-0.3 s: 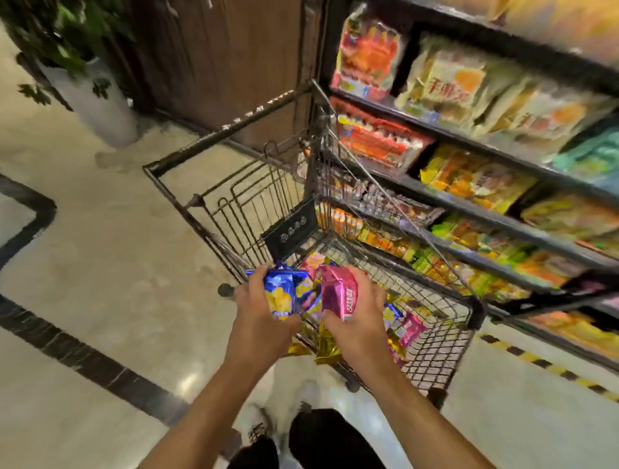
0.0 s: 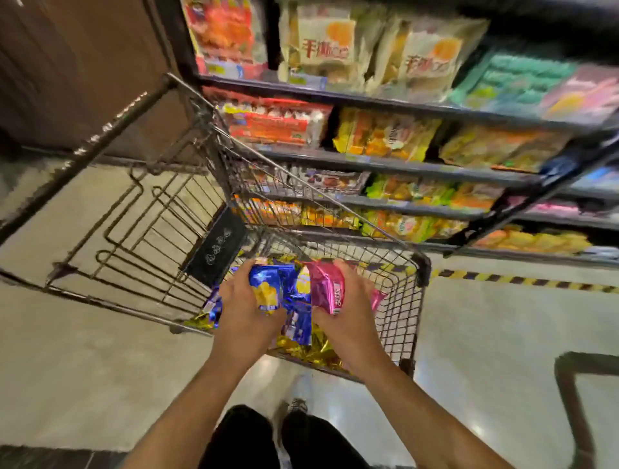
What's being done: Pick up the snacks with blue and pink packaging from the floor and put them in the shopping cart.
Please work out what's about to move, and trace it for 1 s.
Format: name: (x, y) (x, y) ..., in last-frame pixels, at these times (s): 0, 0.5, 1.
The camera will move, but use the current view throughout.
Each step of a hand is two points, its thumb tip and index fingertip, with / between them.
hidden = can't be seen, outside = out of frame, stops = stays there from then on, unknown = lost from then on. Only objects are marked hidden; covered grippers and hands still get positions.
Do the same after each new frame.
blue snack packet: (268, 287) (283, 258) (289, 273)
pink snack packet: (327, 288) (352, 283) (350, 298)
left hand: (281, 314)/(255, 262) (292, 274)/(283, 237) (294, 283)/(289, 257)
right hand: (313, 308)/(333, 260) (341, 293)/(364, 266) (341, 302)/(362, 285)

